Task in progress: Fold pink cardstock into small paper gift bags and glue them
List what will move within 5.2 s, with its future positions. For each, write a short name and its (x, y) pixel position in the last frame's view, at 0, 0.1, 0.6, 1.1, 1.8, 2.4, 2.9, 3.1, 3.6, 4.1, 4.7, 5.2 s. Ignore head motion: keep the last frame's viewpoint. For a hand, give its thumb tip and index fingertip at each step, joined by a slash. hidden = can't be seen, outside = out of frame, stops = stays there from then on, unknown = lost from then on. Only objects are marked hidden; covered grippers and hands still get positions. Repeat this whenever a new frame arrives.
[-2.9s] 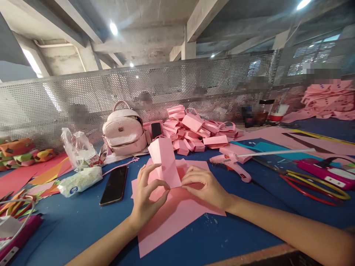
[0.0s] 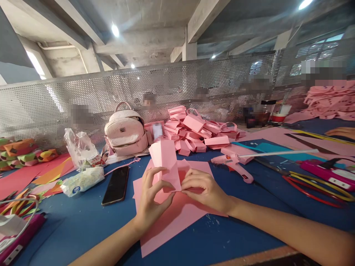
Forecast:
left hand: (170, 188)/(173, 190) (170, 188)/(173, 190) (170, 189)/(173, 193) (169, 189)/(172, 192) (170, 189)/(173, 192) (173, 190)/(175, 183) (167, 188)/(174, 184) (169, 189)/(175, 183) (169, 188)/(174, 183) (169, 188)/(174, 184) (168, 188)/(174, 185) (177, 201)/(151, 156)
right hand: (182, 190)/(180, 193) (181, 190)/(181, 193) (182, 190)/(181, 192) (182, 188)/(183, 187) (181, 188)/(182, 191) (182, 187)/(182, 189) (184, 188)/(183, 189) (184, 188)/(183, 189) (182, 189)/(182, 190) (181, 186)/(182, 189) (183, 188)/(182, 190) (186, 196)/(184, 196)

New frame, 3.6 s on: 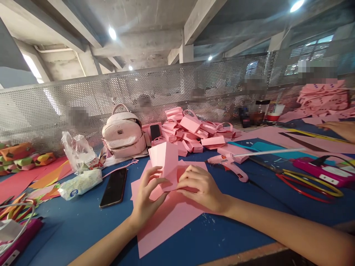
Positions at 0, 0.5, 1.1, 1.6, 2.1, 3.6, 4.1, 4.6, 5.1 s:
folded pink cardstock bag: (165, 166) (164, 165) (164, 166) (161, 172) (159, 176) (157, 174) (158, 171) (157, 171) (155, 171)
left hand: (165, 188)/(170, 183) (165, 188)/(170, 184) (164, 188)/(170, 185) (174, 201)/(147, 158) (143, 167)/(144, 154) (153, 172)/(153, 178) (152, 171)/(152, 172) (151, 171)/(152, 173) (149, 170)/(147, 182)
right hand: (177, 189)/(177, 190) (177, 186)/(178, 189) (178, 188)/(178, 190) (181, 196)/(179, 196) (181, 199)/(181, 199) (176, 196)/(176, 198) (181, 189)/(182, 192) (181, 186)/(183, 189) (178, 189)/(179, 191)

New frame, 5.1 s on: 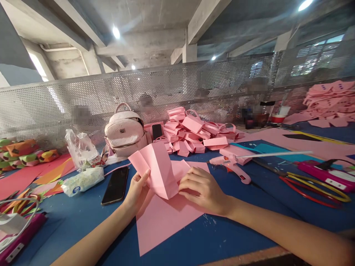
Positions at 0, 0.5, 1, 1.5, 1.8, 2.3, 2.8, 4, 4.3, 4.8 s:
left hand: (151, 170)/(149, 181) (151, 170)/(148, 181) (150, 170)/(149, 180) (151, 171)/(151, 177) (152, 171)/(151, 177) (151, 169)/(151, 176) (149, 169)/(150, 178) (151, 170)/(154, 176) stops

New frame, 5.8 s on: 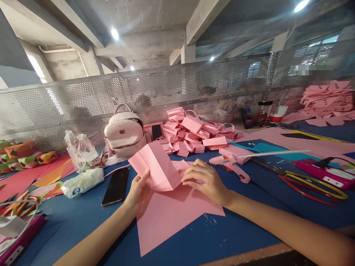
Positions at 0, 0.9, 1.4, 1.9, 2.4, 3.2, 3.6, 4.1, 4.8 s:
right hand: (184, 181)/(183, 183) (183, 174)/(186, 180) (183, 174)/(183, 178) (184, 171)/(186, 176) (186, 168)/(185, 172) (184, 171)/(188, 172) (187, 165)/(189, 170) (188, 163)/(192, 174) (184, 173)/(182, 176)

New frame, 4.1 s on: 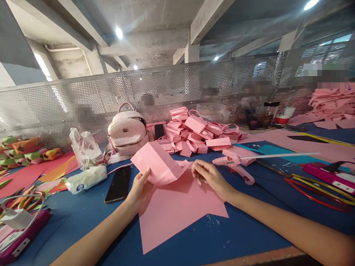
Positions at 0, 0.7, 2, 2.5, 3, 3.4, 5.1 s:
folded pink cardstock bag: (158, 164) (160, 165) (157, 162) (161, 162) (164, 163) (179, 173) (173, 184)
left hand: (152, 168)/(152, 170) (153, 168)/(156, 171) (150, 166)/(151, 171) (154, 168)/(152, 176) (156, 167)/(155, 175) (165, 164)/(165, 155) unknown
right hand: (192, 163)/(195, 174) (187, 173)/(185, 176) (195, 186)/(202, 193) (266, 217)/(272, 223) unknown

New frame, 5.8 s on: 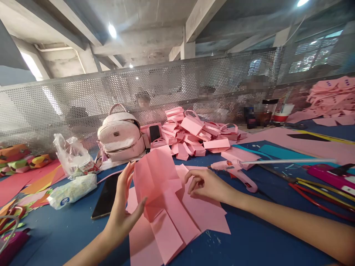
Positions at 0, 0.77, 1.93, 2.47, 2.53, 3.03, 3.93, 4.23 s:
left hand: (144, 193)/(130, 165) (183, 213)/(179, 214) outside/(187, 245) (172, 228)/(175, 212) (175, 233)/(172, 210) (177, 234)/(171, 211) (176, 238)/(175, 211) (175, 246)/(177, 208)
right hand: (192, 194)/(187, 186) (183, 214)/(186, 207) (182, 189)/(179, 187) (176, 204)/(177, 204) (176, 206)/(175, 203) (178, 207)/(174, 204) (195, 221)/(178, 211) (188, 193)/(185, 200)

